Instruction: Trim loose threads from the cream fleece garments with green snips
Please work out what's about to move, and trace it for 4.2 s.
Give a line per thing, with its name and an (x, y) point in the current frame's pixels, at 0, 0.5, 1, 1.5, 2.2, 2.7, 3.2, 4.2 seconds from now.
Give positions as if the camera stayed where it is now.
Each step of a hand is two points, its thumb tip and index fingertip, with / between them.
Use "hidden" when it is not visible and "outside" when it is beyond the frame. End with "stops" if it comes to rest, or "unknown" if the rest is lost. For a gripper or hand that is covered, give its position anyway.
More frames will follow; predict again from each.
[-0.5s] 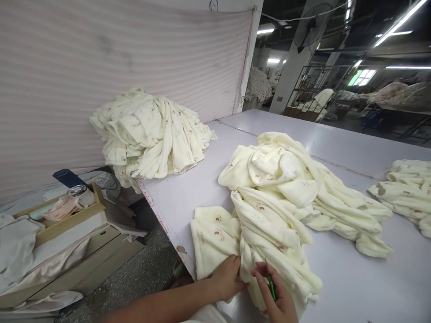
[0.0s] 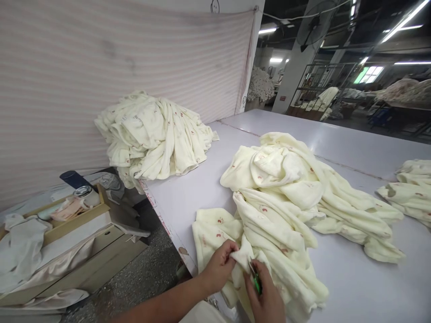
green thread snips: (255, 279) (271, 273) (248, 288) (269, 278) (285, 283) (275, 284) (286, 281) (280, 285)
left hand: (240, 259)/(238, 253) (241, 253)/(242, 263) (239, 251)/(237, 263) (235, 245)/(240, 250) (237, 244)/(241, 247) (232, 245)/(233, 242) (231, 265)/(237, 241) (227, 269)/(231, 257)
right hand: (247, 273)/(253, 263) (260, 268)/(265, 265) (241, 288)/(241, 279) (263, 276)/(261, 281) (271, 277)/(271, 277) (262, 283)/(261, 280) (273, 272)/(271, 261) (268, 278)/(270, 271)

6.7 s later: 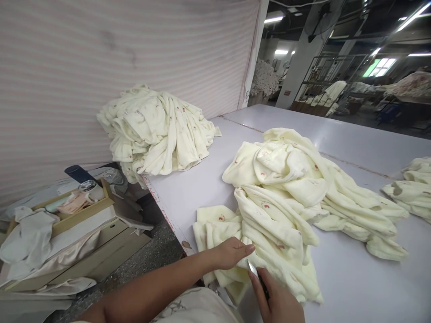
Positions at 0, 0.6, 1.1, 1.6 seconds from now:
green thread snips: (258, 278) (262, 281) (277, 295) (275, 290)
left hand: (257, 246)/(236, 255) (250, 239)/(237, 258) (242, 303)/(231, 294) (259, 289)/(261, 295)
right hand: (252, 274)/(253, 280) (256, 278)/(254, 279) (269, 291)/(269, 281) (262, 288)/(264, 271)

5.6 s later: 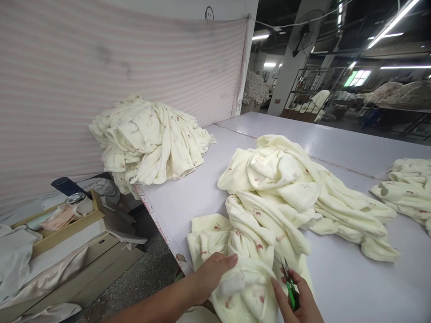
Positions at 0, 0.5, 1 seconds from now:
left hand: (238, 254)/(246, 278) (242, 256)/(238, 286) (223, 279)/(202, 283)

